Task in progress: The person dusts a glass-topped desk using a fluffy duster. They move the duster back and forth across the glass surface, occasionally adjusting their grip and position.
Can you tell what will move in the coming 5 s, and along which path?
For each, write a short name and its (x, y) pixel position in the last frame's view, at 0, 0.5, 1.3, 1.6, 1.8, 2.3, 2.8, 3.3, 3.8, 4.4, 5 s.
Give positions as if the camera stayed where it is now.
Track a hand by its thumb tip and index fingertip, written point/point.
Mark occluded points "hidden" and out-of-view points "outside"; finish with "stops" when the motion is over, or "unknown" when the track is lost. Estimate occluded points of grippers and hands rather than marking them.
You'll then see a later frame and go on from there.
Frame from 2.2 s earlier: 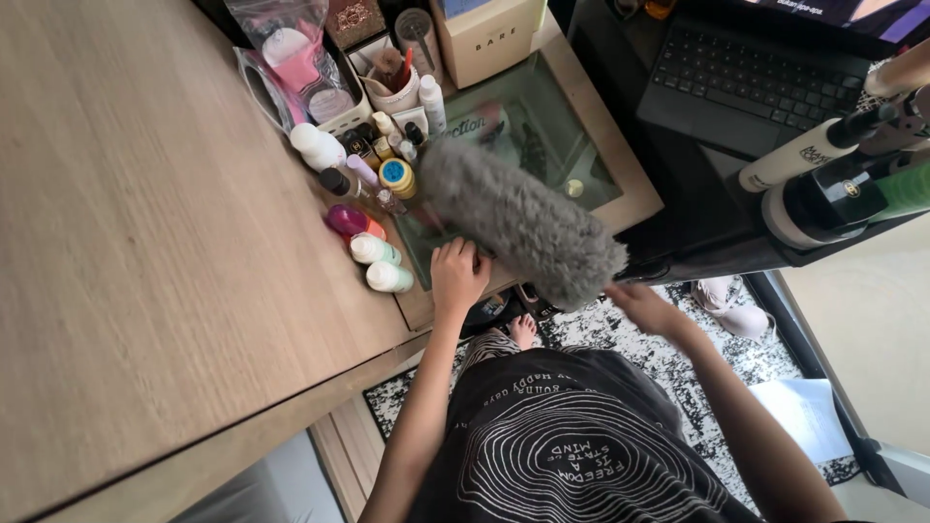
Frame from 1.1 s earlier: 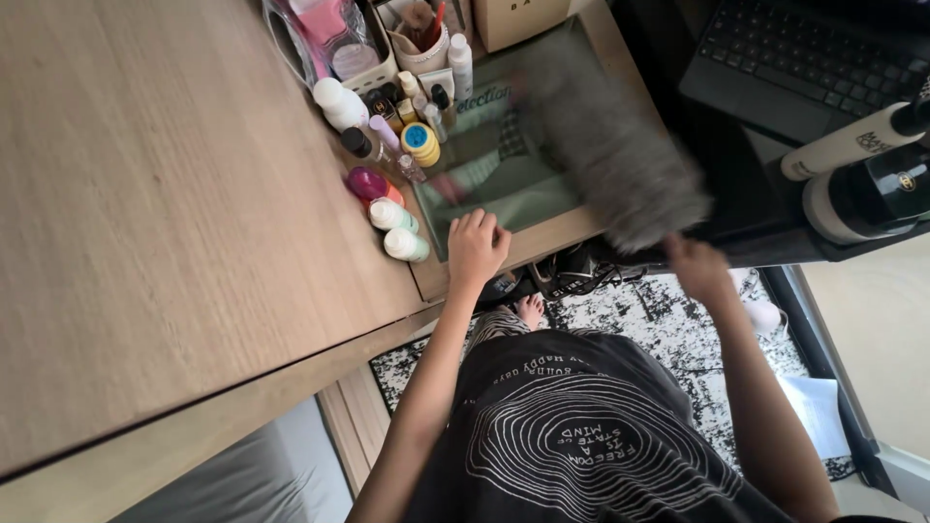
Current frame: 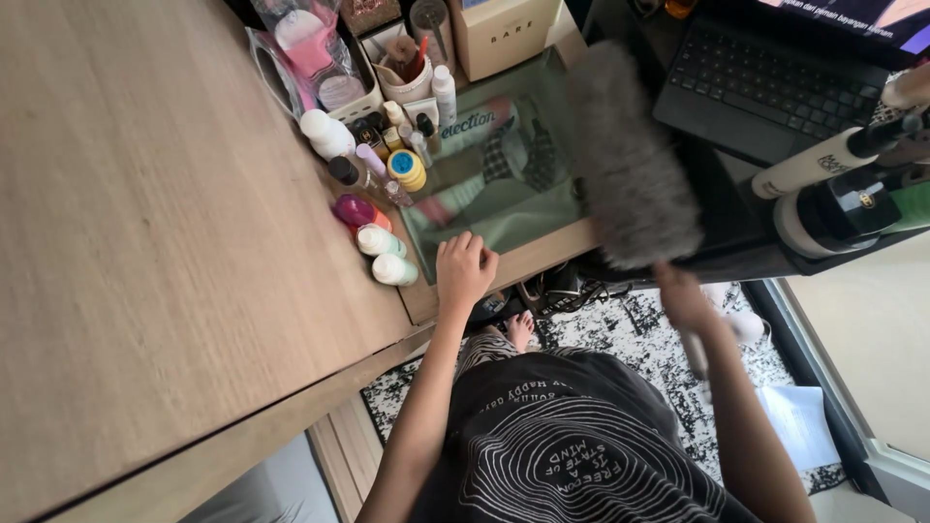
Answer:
gray fluffy duster with white handle: (641, 182) (636, 186) (600, 211) (576, 210) (568, 222) (543, 234) (579, 153) (574, 150) (532, 155) (530, 200) (547, 210)
left hand: (481, 255)/(477, 260) (482, 255)/(476, 262) (482, 254)/(477, 264) (482, 254)/(476, 264) (482, 254)/(478, 264) (481, 253)/(477, 263) (545, 267)/(529, 272) (579, 295)/(571, 286) (506, 276)/(502, 297) (494, 315)/(487, 328) (486, 317)/(472, 326)
right hand: (656, 256)/(654, 285) (640, 261)/(637, 301) (657, 287)/(657, 305) (618, 284)/(620, 309) (634, 282)/(638, 295) (603, 287)/(607, 306) (584, 235)/(577, 250) (576, 236)/(576, 232) (613, 208)/(636, 175) stops

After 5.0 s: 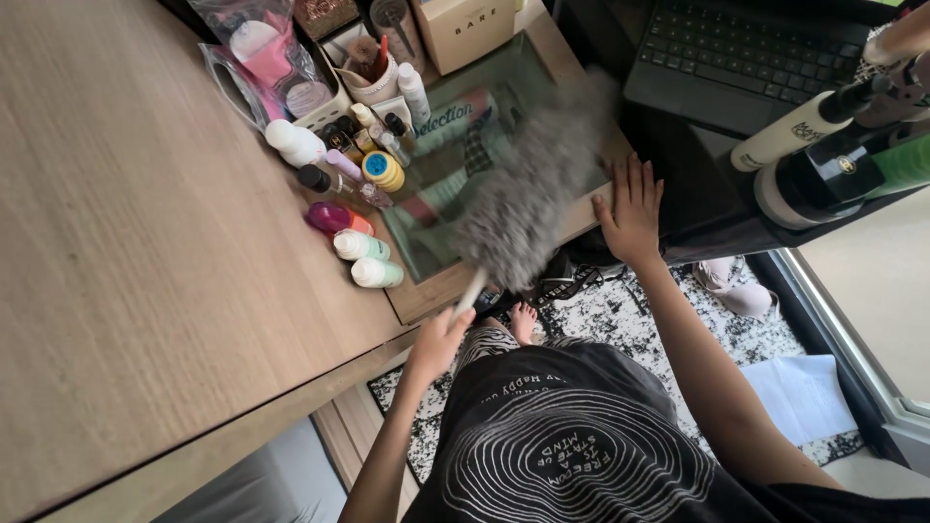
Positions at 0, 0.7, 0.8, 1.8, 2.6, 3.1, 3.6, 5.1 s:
gray fluffy duster with white handle: (529, 199) (512, 160) (549, 194) (537, 211) (515, 180) (537, 204) (542, 206) (524, 174)
left hand: (474, 312)/(464, 320) (488, 283)/(489, 303) (488, 303)/(483, 318) (472, 321)/(466, 328) (482, 297)/(480, 321) (485, 320)/(476, 326) (488, 315)/(477, 320) (490, 291)/(477, 302)

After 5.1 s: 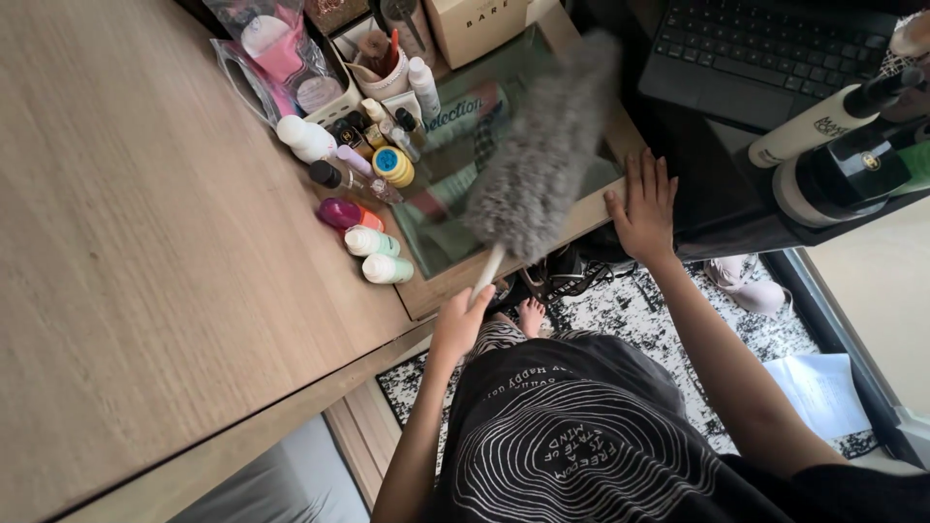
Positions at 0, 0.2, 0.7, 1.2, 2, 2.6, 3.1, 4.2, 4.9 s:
gray fluffy duster with white handle: (535, 170) (498, 164) (501, 170) (508, 167) (484, 152) (550, 181) (553, 191) (502, 159) (526, 186)
left hand: (500, 287)/(486, 298) (483, 292)/(482, 300) (477, 297)/(477, 315) (483, 290)/(483, 318) (475, 280)/(479, 298) (498, 292)/(484, 307) (499, 305)/(485, 322) (488, 284)/(492, 305) (479, 304)/(474, 323)

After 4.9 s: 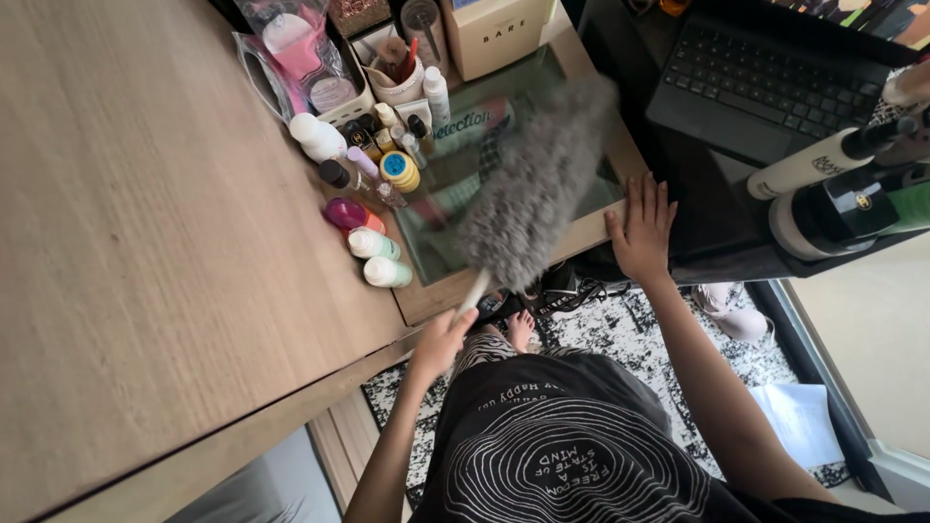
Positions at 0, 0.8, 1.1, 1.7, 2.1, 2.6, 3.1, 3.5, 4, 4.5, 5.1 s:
gray fluffy duster with white handle: (530, 200) (545, 209) (484, 165) (553, 190) (507, 175) (510, 181) (515, 179) (492, 164) (501, 175) (507, 172) (557, 220)
left hand: (476, 314)/(469, 333) (489, 322)/(482, 331) (472, 284)/(471, 301) (505, 304)/(498, 321) (480, 297)/(482, 314) (477, 299)/(472, 328) (490, 301)/(484, 329) (483, 291)/(487, 313) (488, 305)/(491, 324) (483, 299)/(488, 313) (485, 314)/(474, 331)

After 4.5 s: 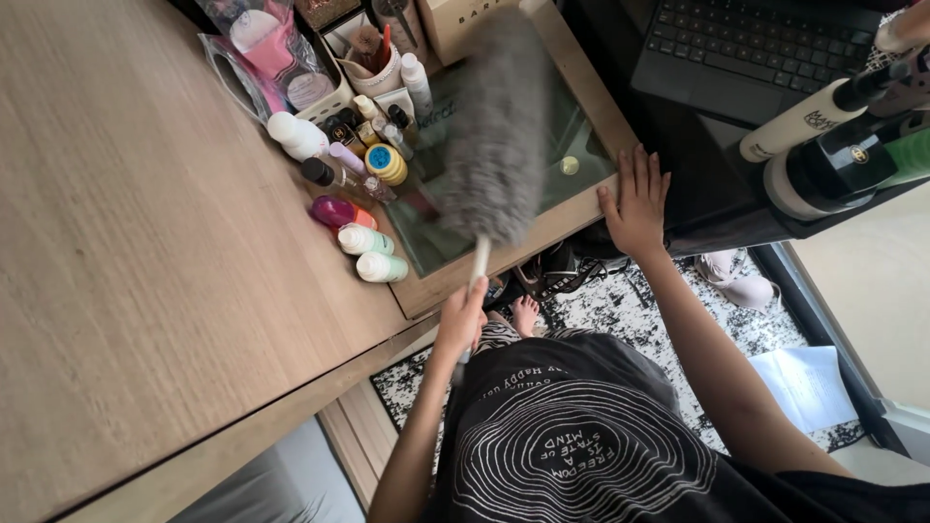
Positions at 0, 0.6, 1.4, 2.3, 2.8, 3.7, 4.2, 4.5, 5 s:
gray fluffy duster with white handle: (496, 153) (550, 198) (498, 157) (533, 167) (552, 181) (547, 175) (523, 180) (549, 189) (551, 185)
left hand: (482, 283)/(488, 298) (484, 298)/(474, 316) (484, 285)/(482, 301) (502, 281)/(495, 296) (499, 289)/(493, 307) (484, 287)/(473, 299) (475, 296)/(469, 320) (486, 295)/(483, 318) (490, 297)/(486, 323)

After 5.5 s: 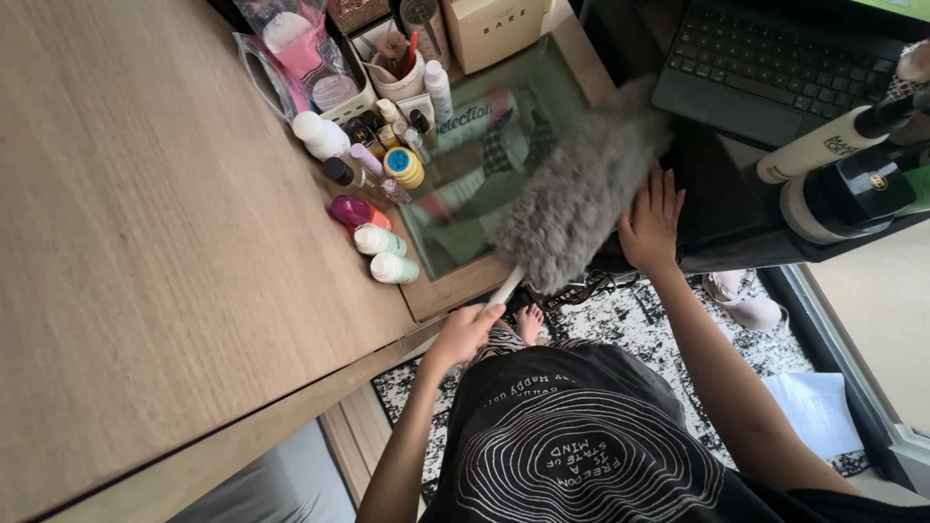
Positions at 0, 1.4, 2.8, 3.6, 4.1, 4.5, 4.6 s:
gray fluffy duster with white handle: (573, 200) (530, 169) (553, 182) (524, 167) (548, 188) (544, 192) (551, 196)
left hand: (501, 306)/(490, 332) (498, 290)/(501, 321) (504, 299)/(502, 315) (495, 288)/(493, 314) (495, 302)/(492, 319) stops

